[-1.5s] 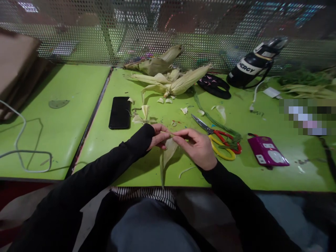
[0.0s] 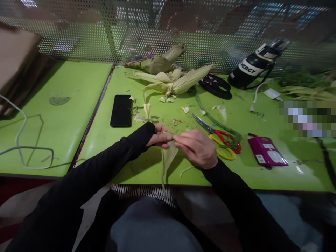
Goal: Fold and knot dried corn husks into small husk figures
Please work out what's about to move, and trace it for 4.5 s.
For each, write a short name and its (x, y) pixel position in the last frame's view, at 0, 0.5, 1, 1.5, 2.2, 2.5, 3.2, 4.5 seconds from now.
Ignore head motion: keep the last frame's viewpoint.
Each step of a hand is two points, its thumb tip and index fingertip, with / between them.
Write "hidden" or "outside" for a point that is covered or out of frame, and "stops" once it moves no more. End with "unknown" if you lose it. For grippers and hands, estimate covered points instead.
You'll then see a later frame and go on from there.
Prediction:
long pale green corn husk strip: (169, 151) (169, 150) (172, 149) (175, 148) (170, 133) (172, 136) (171, 139) (172, 142)
left hand: (176, 137)/(172, 135) (174, 136)/(168, 137) (176, 138)/(169, 136) (175, 137)/(169, 137) (167, 131)/(164, 136) (169, 131)/(167, 134) (175, 134)/(169, 134) (174, 135)/(171, 134)
right hand: (176, 142)/(172, 139) (175, 139)/(171, 139) (175, 138)/(172, 137) (174, 137)/(174, 136) (166, 140)/(173, 142) (166, 141)/(173, 142) (175, 134)/(176, 133) (176, 140)/(176, 137)

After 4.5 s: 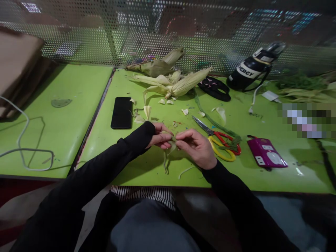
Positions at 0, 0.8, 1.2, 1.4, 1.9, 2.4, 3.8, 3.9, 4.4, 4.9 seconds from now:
long pale green corn husk strip: (172, 143) (169, 144) (171, 142) (173, 144) (168, 123) (168, 121) (170, 119) (172, 131) (172, 135) (174, 136)
red and yellow handled scissors: (217, 138) (217, 138) (217, 138) (217, 138) (214, 133) (214, 134) (201, 136) (205, 133) (209, 136) (209, 136)
left hand: (174, 137)/(171, 135) (174, 137)/(168, 134) (171, 141)/(169, 140) (171, 141)/(168, 143) (160, 122)/(158, 125) (161, 120)/(158, 122) (175, 116)/(170, 119) (174, 117)/(169, 120) (173, 138)/(167, 142) (181, 138)/(166, 140)
right hand: (175, 141)/(175, 139) (172, 140)/(171, 138) (171, 139)/(174, 135) (170, 138)/(175, 129) (199, 129)/(200, 126) (216, 142)/(218, 135) (192, 140)/(197, 148) (199, 139)/(207, 144) (173, 134)/(170, 132) (176, 136)/(172, 136)

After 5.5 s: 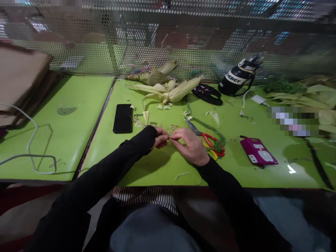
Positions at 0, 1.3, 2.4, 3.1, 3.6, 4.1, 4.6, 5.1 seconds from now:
long pale green corn husk strip: (169, 138) (150, 123) (153, 127) (155, 125) (152, 123) (153, 125) (157, 124) (160, 122)
knotted pale yellow husk figure: (146, 120) (146, 120) (146, 120) (146, 120) (146, 120) (150, 127) stops
left hand: (168, 136)/(167, 139) (143, 131)/(147, 124) (158, 132)/(150, 127) (154, 127)/(150, 122) (145, 132)/(148, 125) (157, 130)/(156, 127) (162, 130)/(160, 127) (162, 131)/(156, 125)
right hand: (170, 138)/(170, 139) (152, 123)/(156, 122) (155, 129)/(154, 128) (157, 128)/(157, 126) (155, 125)/(157, 124) (156, 124)/(158, 124) (161, 123)/(160, 123) (164, 121)/(163, 120)

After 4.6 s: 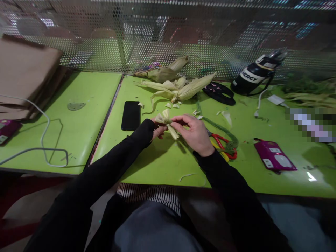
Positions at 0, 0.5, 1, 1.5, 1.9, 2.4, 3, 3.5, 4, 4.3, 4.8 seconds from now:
long pale green corn husk strip: (167, 122) (170, 121) (167, 123) (167, 124) (168, 123) (174, 124) (170, 124) (170, 122) (177, 133) (175, 133) (169, 125)
red and yellow handled scissors: (215, 139) (215, 139) (215, 139) (215, 139) (215, 139) (215, 139) (215, 139) (215, 139) (213, 140) (209, 138) (198, 146)
knotted pale yellow husk figure: (168, 125) (168, 125) (166, 126) (168, 126) (168, 126) (170, 127) (166, 126) (169, 127) (172, 133) (169, 133) (164, 130)
left hand: (173, 130)/(169, 126) (173, 130)/(166, 124) (172, 132)/(164, 122) (169, 129)/(164, 122) (172, 128)/(161, 115) (173, 130)/(173, 123) (171, 126)/(169, 119) (167, 125)/(164, 114) (172, 125)/(165, 124) (171, 122)/(163, 121) (168, 119)/(159, 117)
right hand: (171, 123)/(170, 122) (175, 121)/(174, 120) (171, 124)/(170, 123) (172, 125)/(170, 124) (172, 125)/(170, 125) (177, 123)/(176, 124) (174, 125)/(171, 124) (174, 126)/(173, 123) (216, 145)/(217, 145) (210, 146)/(212, 143) (193, 157)/(198, 147)

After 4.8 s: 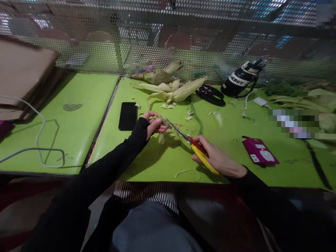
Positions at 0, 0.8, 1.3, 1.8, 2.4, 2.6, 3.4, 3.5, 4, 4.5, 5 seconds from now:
long pale green corn husk strip: (165, 124) (166, 127) (167, 126) (170, 129) (164, 127) (166, 128) (169, 131) (172, 129) (172, 126) (172, 128) (169, 128)
red and yellow handled scissors: (192, 143) (191, 143) (192, 144) (217, 136) stops
knotted pale yellow husk figure: (161, 128) (160, 129) (161, 129) (161, 129) (161, 129) (162, 129) (168, 135) (170, 131) (170, 127) (170, 128) (168, 129)
left hand: (164, 118)/(156, 116) (170, 123)/(158, 121) (170, 124)/(159, 122) (169, 122)/(160, 122) (167, 123)/(163, 120) (170, 126)/(164, 124) (168, 136)/(166, 132) (168, 130)/(165, 129) (176, 131)/(166, 135) (175, 131)/(172, 135) (173, 131)/(172, 134)
right hand: (188, 154)/(192, 145) (183, 151)/(193, 147) (184, 150)/(191, 151) (215, 136)/(224, 141) (167, 131)/(164, 126) (170, 131)/(167, 127) (169, 126)/(169, 127) (174, 124)/(173, 124) (175, 128)/(174, 126) (177, 131)/(170, 128) (173, 133)/(168, 129)

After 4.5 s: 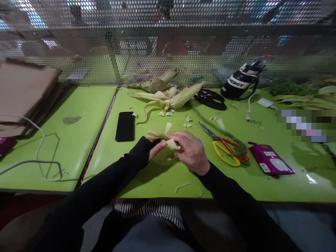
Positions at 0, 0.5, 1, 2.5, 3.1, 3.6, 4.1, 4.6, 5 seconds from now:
long pale green corn husk strip: (167, 139) (164, 139) (164, 139) (162, 136) (163, 137) (168, 148) (168, 152) (166, 146) (163, 158)
knotted pale yellow husk figure: (165, 139) (163, 140) (163, 138) (160, 134) (158, 134) (162, 139) (164, 149) (167, 144) (169, 146)
left hand: (170, 142)/(168, 146) (168, 142)/(168, 144) (168, 140)/(165, 144) (168, 139)/(166, 140) (166, 138)/(160, 136) (169, 142)/(165, 143) (170, 151)/(168, 152) (164, 149)/(167, 140) (162, 136)/(162, 137)
right hand: (172, 141)/(166, 138) (169, 144)/(163, 139) (170, 143)/(165, 141) (166, 139)/(162, 136) (164, 142)/(164, 134) (164, 143)/(160, 130) (170, 150)/(162, 149) (170, 139)/(169, 140) (169, 139)/(170, 140)

